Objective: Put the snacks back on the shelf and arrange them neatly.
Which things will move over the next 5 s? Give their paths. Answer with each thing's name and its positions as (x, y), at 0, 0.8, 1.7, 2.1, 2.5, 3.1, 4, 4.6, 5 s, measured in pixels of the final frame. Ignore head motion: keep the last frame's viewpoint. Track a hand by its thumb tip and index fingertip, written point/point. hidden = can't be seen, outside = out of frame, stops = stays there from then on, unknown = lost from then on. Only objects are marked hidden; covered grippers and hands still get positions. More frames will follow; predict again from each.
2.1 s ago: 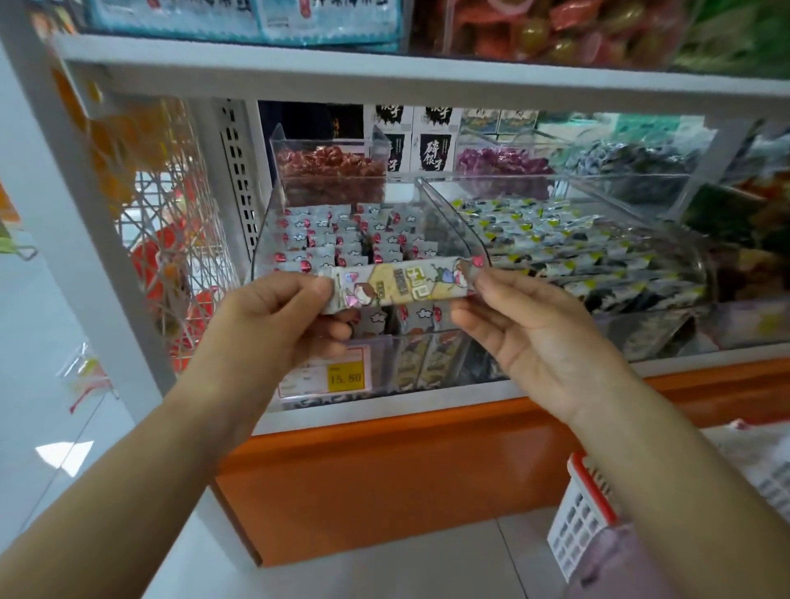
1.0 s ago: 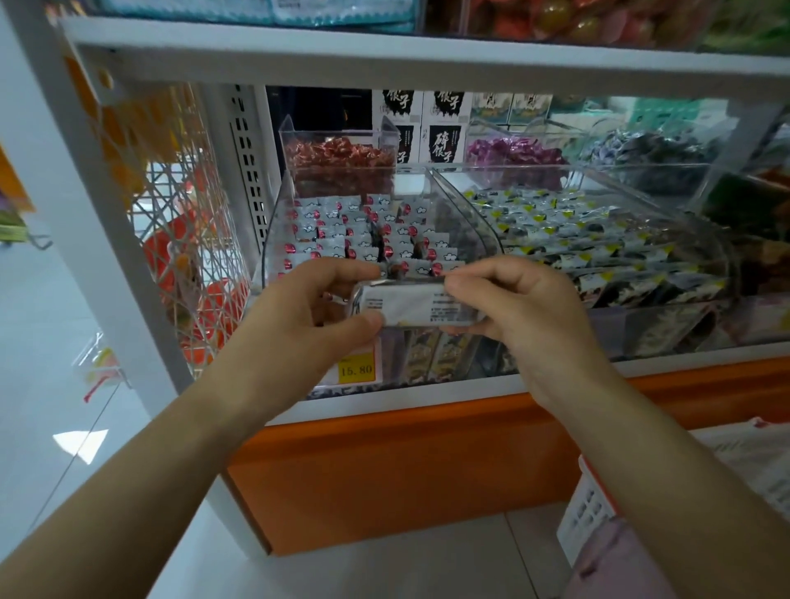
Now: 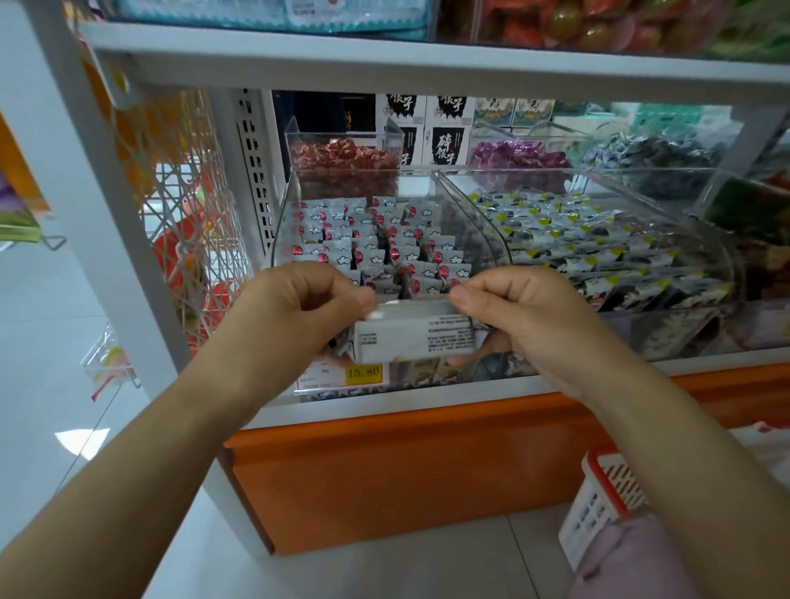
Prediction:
white and yellow cartoon snack bar: (413, 331) (345, 198) hidden hidden hidden hidden hidden hidden hidden
white and yellow cartoon snack bar: hidden hidden (310, 198) (394, 253) (407, 280) (423, 277) (412, 301) (427, 333) (398, 348)
left hand: (369, 287)/(369, 316) (330, 276)/(289, 210) (325, 277)/(283, 197) (336, 246)/(317, 201) (332, 278)/(351, 276) (354, 290)/(366, 296) (364, 305)/(367, 266) (402, 322)/(387, 325) (372, 313)/(349, 349)
right hand: (447, 295)/(440, 316) (350, 185)/(367, 168) (306, 167)/(311, 176) (456, 233)/(448, 241) (479, 286)/(458, 271) (489, 284)/(489, 280) (458, 302)/(448, 268) (458, 292)/(456, 310) (440, 301)/(435, 317)

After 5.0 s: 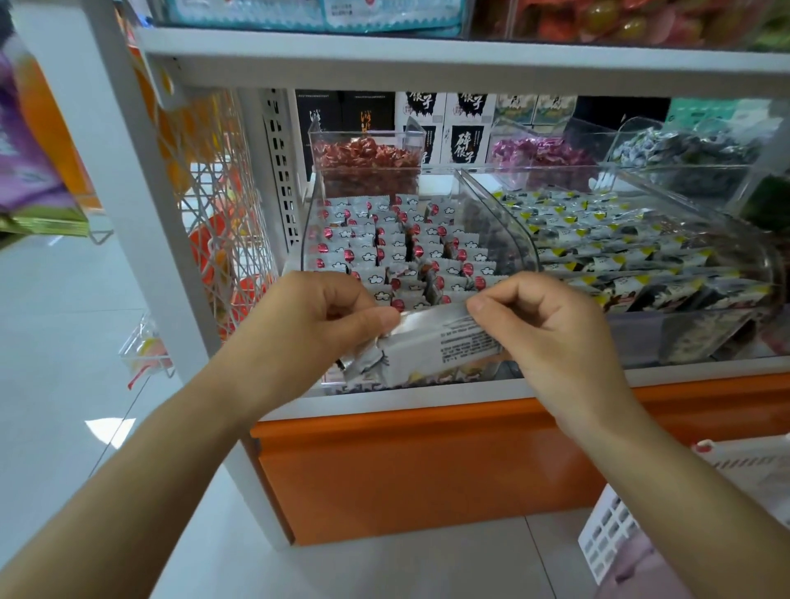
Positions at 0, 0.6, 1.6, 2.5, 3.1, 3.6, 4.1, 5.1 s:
white and yellow cartoon snack bar: (426, 343) (438, 321) (362, 186) hidden hidden hidden hidden hidden
white and yellow cartoon snack bar: hidden hidden hidden hidden (423, 231) (446, 277) (453, 278) (458, 310)
left hand: (402, 307)/(377, 343) (390, 297)/(412, 283) (357, 263)/(313, 197) (362, 272)/(314, 194) (366, 251)/(342, 198) (376, 270)/(401, 287) (392, 303)/(412, 299) (418, 309)/(426, 279)
right hand: (468, 298)/(463, 313) (478, 309)/(471, 318) (368, 162)/(386, 158) (333, 196)/(338, 199) (481, 201)/(473, 205) (507, 289)/(501, 269) (516, 281)/(521, 269) (500, 281)/(497, 297)

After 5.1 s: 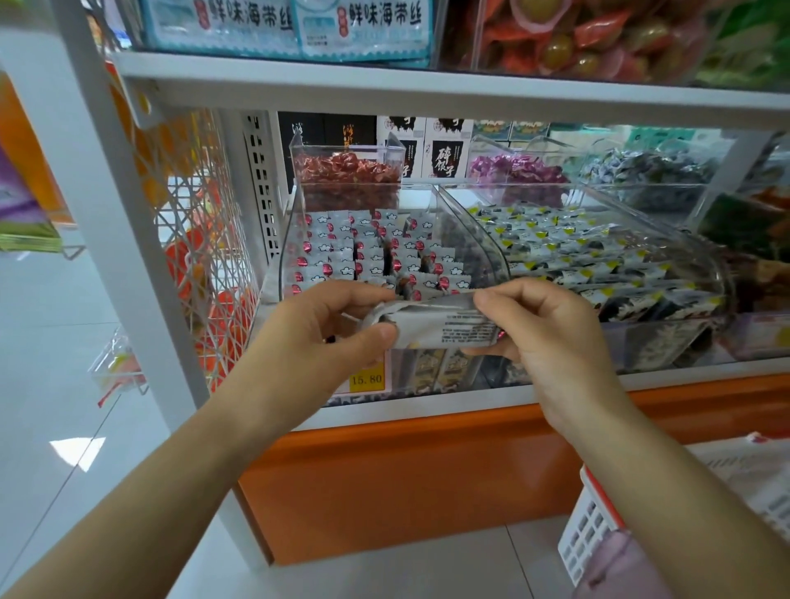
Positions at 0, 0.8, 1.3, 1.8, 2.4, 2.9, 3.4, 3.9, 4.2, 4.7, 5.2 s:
white and yellow cartoon snack bar: (432, 324) (405, 351) (419, 341) (397, 286) (427, 209) (425, 213) (349, 194) (330, 198) (316, 210) (315, 217) hidden
left hand: (393, 323)/(401, 294) (377, 320)/(370, 348) (380, 331)/(395, 300) (349, 271)/(372, 273) (379, 219)/(343, 239) (370, 226)/(339, 217) (370, 250)/(351, 235) (343, 244)/(314, 192) (320, 255)/(287, 206) (322, 265)/(289, 208) (329, 269)/(293, 204)
right hand: (472, 295)/(469, 310) (443, 313)/(440, 330) (456, 325)/(452, 334) (418, 296)/(419, 254) (439, 192)/(452, 201) (439, 194)/(449, 190) (355, 173)/(370, 167) (323, 189)/(327, 174) (307, 183)/(307, 161) (306, 220)/(308, 215) (319, 198)/(314, 202)

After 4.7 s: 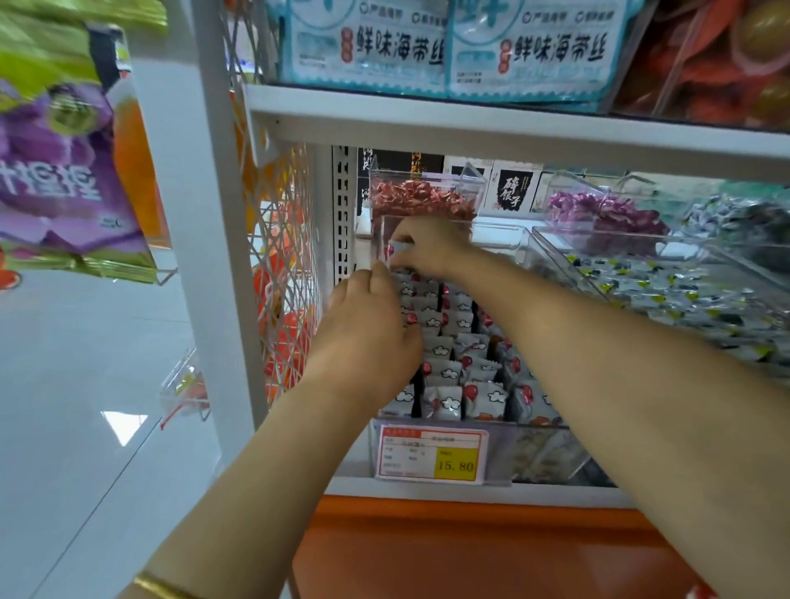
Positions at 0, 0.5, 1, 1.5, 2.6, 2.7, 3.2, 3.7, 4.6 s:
white and yellow cartoon snack bar: hidden (392, 249) (410, 221) (669, 423) (639, 402) (632, 406) (660, 444) (645, 481) (632, 458)
left hand: (409, 315)/(380, 248) (416, 319)/(385, 243) (415, 306)/(382, 244) (512, 319)/(519, 346) (509, 350)/(484, 362) (506, 353)/(481, 340) (535, 391)/(539, 356) (529, 387)/(508, 418) (514, 397)/(521, 366)
right hand: (388, 255)/(389, 250) (402, 232)/(395, 235) (436, 186)/(436, 189) (636, 333)/(640, 345) (601, 362)/(602, 351) (598, 365)/(601, 350) (603, 356)/(600, 376) (583, 360)/(579, 386) (576, 375)/(575, 387)

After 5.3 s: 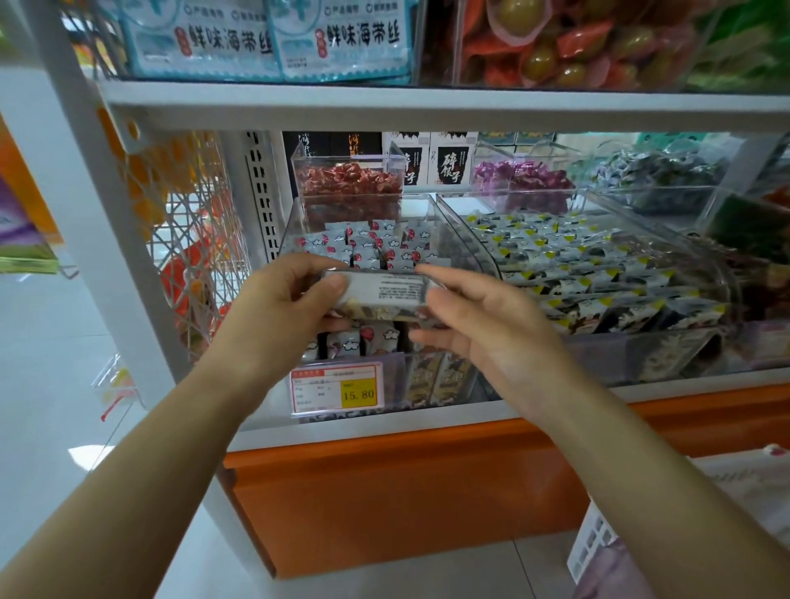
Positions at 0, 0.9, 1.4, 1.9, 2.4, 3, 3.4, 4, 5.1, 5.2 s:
white and yellow cartoon snack bar: (380, 295) (302, 204) (300, 231) (300, 231) hidden hidden hidden hidden hidden hidden
white and yellow cartoon snack bar: (343, 343) (343, 343) (343, 343) (343, 343) (347, 344) (353, 312) (398, 294) (397, 291) (401, 297) (405, 306)
left hand: (339, 273)/(354, 275) (332, 281)/(300, 227) (330, 284)/(303, 231) (319, 279)/(297, 240) (325, 323)/(331, 291) (310, 310)/(327, 283) (347, 302)/(358, 275) (328, 293)/(332, 303) (354, 309)/(347, 306) (359, 316)/(350, 289)
right hand: (430, 296)/(415, 267) (318, 192)/(325, 180) (331, 210)/(318, 216) (367, 228)/(341, 230) (340, 324)/(337, 312) (380, 264)/(370, 269) (452, 270)/(444, 271) (458, 276)/(454, 286) (449, 289)/(454, 287) (448, 301)/(441, 282)

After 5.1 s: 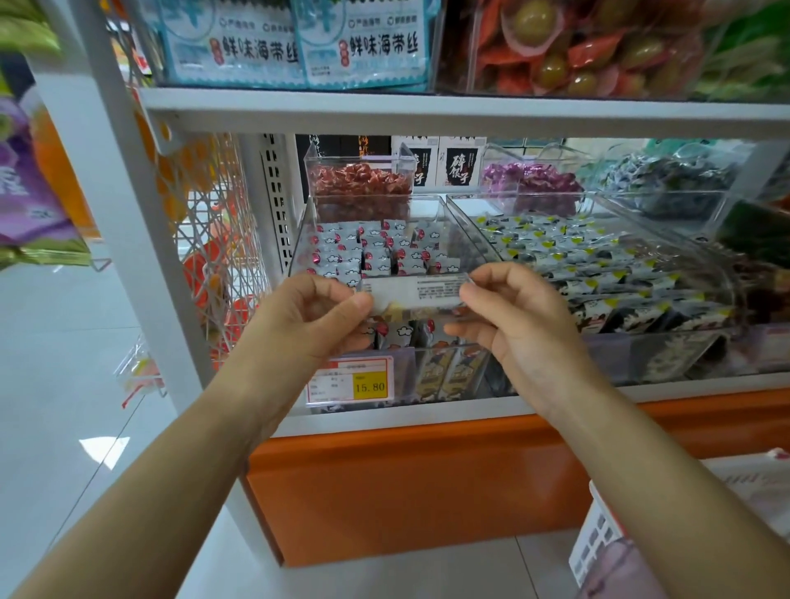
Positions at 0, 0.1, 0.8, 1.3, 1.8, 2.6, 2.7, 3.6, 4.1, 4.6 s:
white and yellow cartoon snack bar: (413, 294) (417, 302) (419, 332) (394, 345) (413, 338) (390, 292) (398, 286) (364, 321) (348, 338) (348, 338)
white and yellow cartoon snack bar: hidden hidden hidden hidden hidden hidden hidden hidden (350, 314) (401, 269)
left hand: (370, 303)/(361, 301) (374, 310)/(364, 285) (395, 312)/(379, 314) (378, 312)/(370, 334) (375, 320)/(394, 301) (364, 291)/(350, 258) (359, 309)/(339, 263) (344, 351)/(336, 286) (348, 350)/(340, 279) (334, 295)/(330, 252)
right hand: (459, 287)/(464, 286) (457, 299)/(451, 281) (433, 295)/(431, 311) (427, 300)/(422, 312) (444, 324)/(433, 333) (428, 288)/(426, 256) (433, 273)/(435, 257) (330, 333)/(339, 324) (337, 310)/(346, 300) (444, 231)/(438, 237)

